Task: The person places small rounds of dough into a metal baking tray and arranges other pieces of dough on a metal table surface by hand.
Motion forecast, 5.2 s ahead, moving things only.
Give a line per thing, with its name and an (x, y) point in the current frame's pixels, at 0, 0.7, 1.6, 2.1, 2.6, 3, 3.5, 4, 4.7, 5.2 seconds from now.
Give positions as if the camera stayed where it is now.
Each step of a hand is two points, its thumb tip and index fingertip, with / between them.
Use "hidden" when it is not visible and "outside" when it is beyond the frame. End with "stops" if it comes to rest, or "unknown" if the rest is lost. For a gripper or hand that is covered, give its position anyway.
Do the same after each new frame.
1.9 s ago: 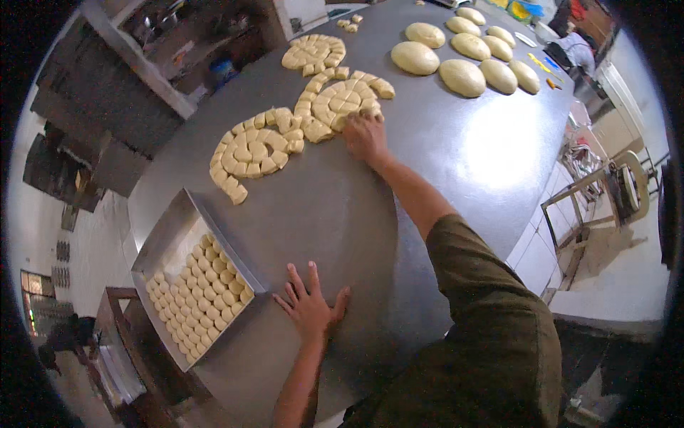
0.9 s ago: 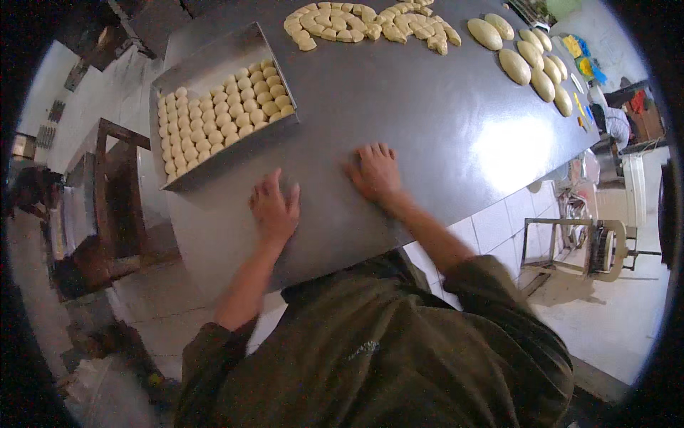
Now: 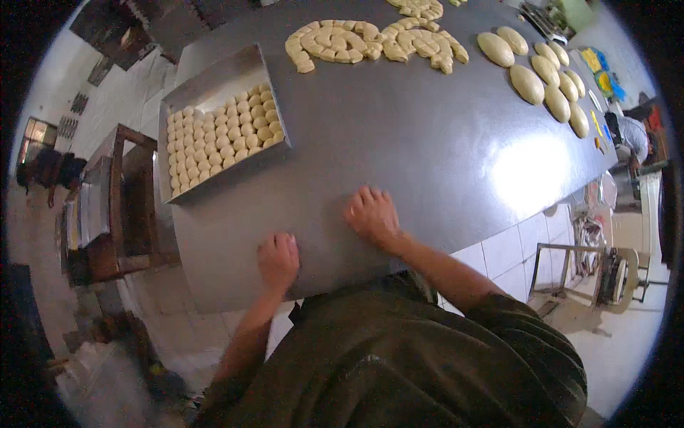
small dough round: hidden hidden (203, 94) (195, 107) stops
small dough piece: hidden hidden hidden hidden (463, 61) (349, 143) (315, 209) (305, 207) stops
small dough round: hidden hidden hidden hidden hidden hidden (334, 201) (380, 193) hidden hidden
left hand: (291, 226)/(286, 225) (288, 216)/(283, 212) (212, 206)/(185, 213) (212, 219)/(195, 216) (356, 172)/(321, 141) (358, 173)/(333, 141) (290, 192)/(300, 197) (266, 220)/(257, 217) (238, 219)/(236, 219) (247, 245)/(241, 246)
right hand: (345, 208)/(350, 197) (347, 169)/(351, 165) (200, 98)/(213, 82) (336, 61)/(352, 64) (443, 50)/(457, 59) (359, 139)/(356, 140) (336, 194)/(339, 185) (369, 210)/(382, 205) (378, 164)/(391, 156) (390, 182)/(398, 173)

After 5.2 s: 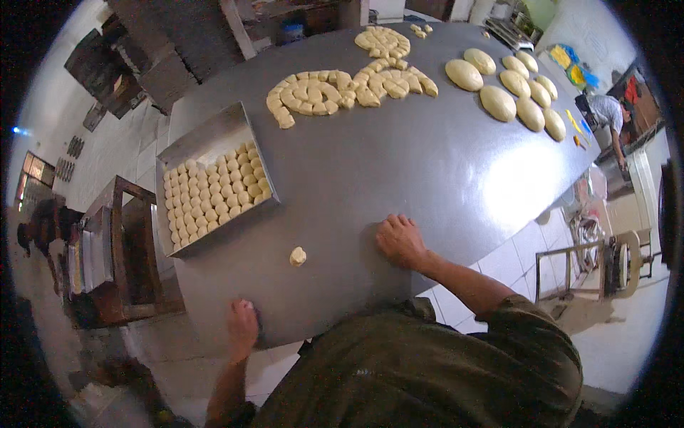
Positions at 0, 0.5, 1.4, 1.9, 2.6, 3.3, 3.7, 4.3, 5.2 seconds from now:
small dough round: hidden hidden (225, 286) (216, 151) (202, 155) stops
small dough round: hidden hidden hidden hidden hidden (373, 104) (365, 163) (374, 183) (387, 213)
pointed dough piece: hidden hidden hidden hidden hidden (368, 97) (368, 121) stops
left hand: (248, 292)/(243, 293) (238, 253)/(235, 252) (198, 271)/(178, 273) (208, 265)/(184, 267) (205, 266)/(184, 265) (332, 251)/(306, 220) (319, 240)/(299, 221) (289, 257)/(278, 236) (258, 285)/(254, 286)
right hand: (375, 225)/(383, 215) (370, 194)/(375, 192) (224, 286)/(227, 276) (207, 148)/(220, 142) (303, 277)/(306, 262) (367, 110)/(376, 112) (354, 183)/(362, 184) (366, 220)/(375, 216) (382, 229)/(381, 209)

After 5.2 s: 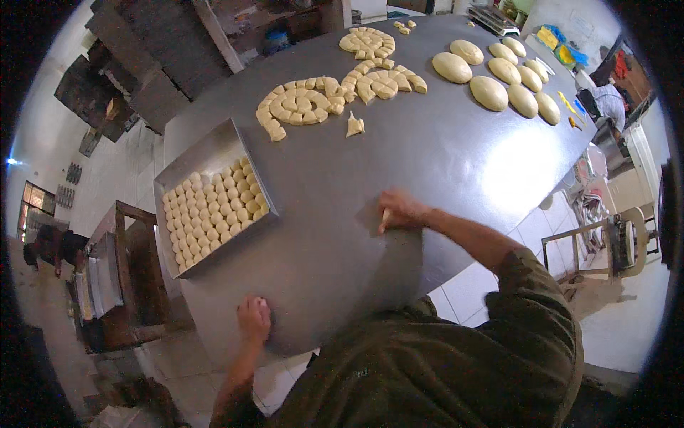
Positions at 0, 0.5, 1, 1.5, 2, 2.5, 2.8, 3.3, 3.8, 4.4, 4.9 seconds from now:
small dough round: (385, 217) (359, 228) (334, 239) (309, 249) (204, 161) (206, 171) stops
pointed dough piece: (355, 125) (355, 125) (355, 125) (355, 125) (355, 125) (347, 143) (341, 155) (332, 176) (395, 274) hidden hidden
left hand: (264, 301)/(260, 303) (261, 262)/(257, 265) (266, 290)/(263, 289) (206, 272)/(189, 278) (219, 268)/(195, 276) (218, 271)/(197, 279) (215, 275)/(192, 280) (219, 268)/(201, 274) (280, 333)/(265, 308) (282, 297)/(278, 298) (254, 276)/(252, 280)
right hand: (381, 235)/(379, 214) (342, 201)/(346, 189) (360, 208)/(359, 201) (307, 258)/(311, 241) (202, 168)/(212, 155) (334, 120)/(347, 109) (350, 116)/(359, 110) (335, 183)/(343, 183) (387, 289)/(378, 267) (366, 239)/(369, 228) (365, 196)/(367, 183)

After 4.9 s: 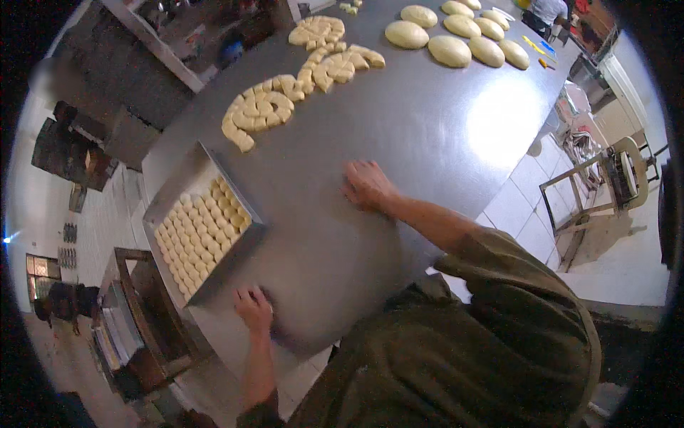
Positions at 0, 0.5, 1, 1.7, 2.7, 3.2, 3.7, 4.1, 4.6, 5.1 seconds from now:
small dough round: hidden hidden hidden hidden (320, 85) (329, 93) (311, 110) (327, 158) (378, 249) hidden
left hand: (254, 288)/(254, 292) (272, 299)/(270, 301) (266, 300)/(261, 296) (221, 299)/(203, 313) (267, 272)/(238, 268) (318, 225)/(277, 219) (316, 227)/(276, 219) (310, 223)/(276, 217) (283, 301)/(276, 295) (269, 293)/(264, 293)
right hand: (344, 183)/(343, 169) (346, 213)/(344, 204) (347, 183)/(349, 176) (212, 249)/(214, 237) (349, 122)/(357, 117) (328, 90)/(333, 91) (306, 98)/(312, 101) (330, 162)/(334, 166) (369, 262)/(369, 247) (377, 209)/(386, 200)

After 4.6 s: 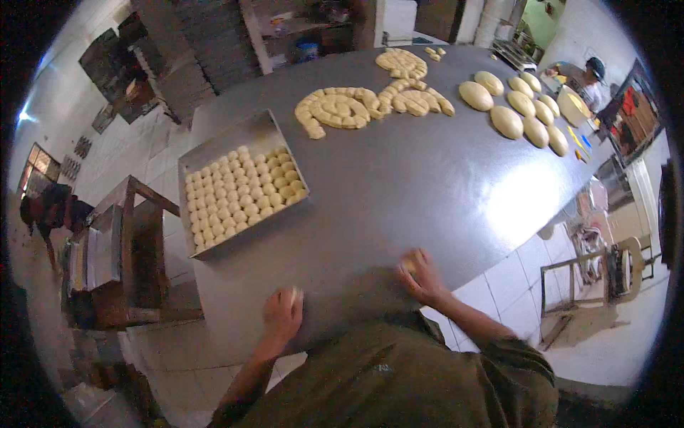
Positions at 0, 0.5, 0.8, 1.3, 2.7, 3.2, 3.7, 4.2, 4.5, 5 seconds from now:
small dough round: (408, 265) hidden hidden hidden (325, 255) (245, 137) hidden hidden hidden hidden
small dough round: (293, 296) hidden hidden hidden (280, 279) hidden hidden hidden hidden hidden
small dough round: hidden hidden hidden hidden hidden hidden hidden (442, 106) (437, 107) (409, 160)
left hand: (298, 290)/(291, 284) (285, 279)/(278, 277) (279, 297)/(273, 295) (263, 265)/(259, 267) (222, 268)/(200, 274) (229, 267)/(202, 270) (232, 267)/(207, 268) (380, 229)/(357, 202) (395, 226)/(363, 198) (391, 209)/(362, 186)
right hand: (393, 276)/(395, 264) (411, 232)/(419, 228) (401, 227)/(408, 221) (387, 195)/(394, 189) (321, 261)/(330, 250) (243, 141)/(250, 132) (251, 180)/(257, 170) (430, 144)/(433, 147) (435, 111)/(442, 115) (401, 170)/(406, 164)

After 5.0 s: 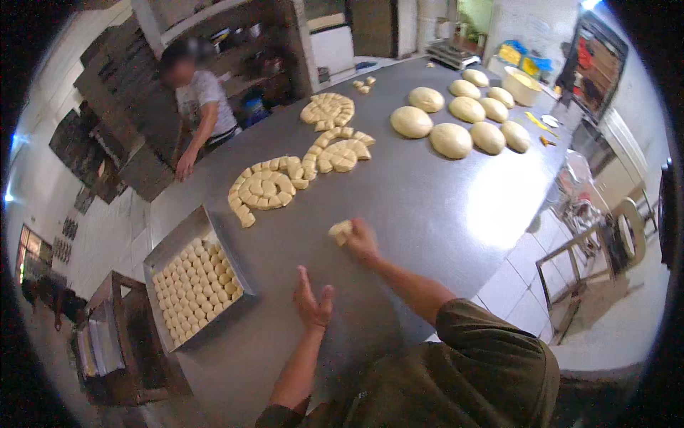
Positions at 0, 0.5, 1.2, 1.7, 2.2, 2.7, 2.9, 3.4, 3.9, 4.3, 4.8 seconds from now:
small dough round: (341, 231) (392, 322) (376, 286) (365, 262) (381, 272) (396, 282) (403, 286) (220, 327) (205, 219) hidden hidden
small dough round: hidden hidden hidden hidden hidden (256, 358) (245, 347) (245, 347) hidden hidden hidden
left hand: (329, 290)/(298, 271) (271, 359)/(262, 355) (272, 372)/(265, 371) (252, 347)/(251, 348) (263, 350)/(261, 353) (254, 352)/(246, 346) (202, 364)/(188, 360) (208, 343)/(188, 350) (210, 344)/(188, 349) (205, 343)/(188, 348) (344, 295)/(313, 269)
right hand: (339, 239)/(345, 231) (386, 310)/(390, 296) (371, 310)/(371, 299) (357, 270)/(360, 257) (367, 282)/(368, 272) (388, 264)/(387, 260) (398, 278)/(401, 274) (227, 321)/(231, 314) (195, 222)/(203, 210) (298, 264)/(304, 262) (346, 174)/(355, 174)

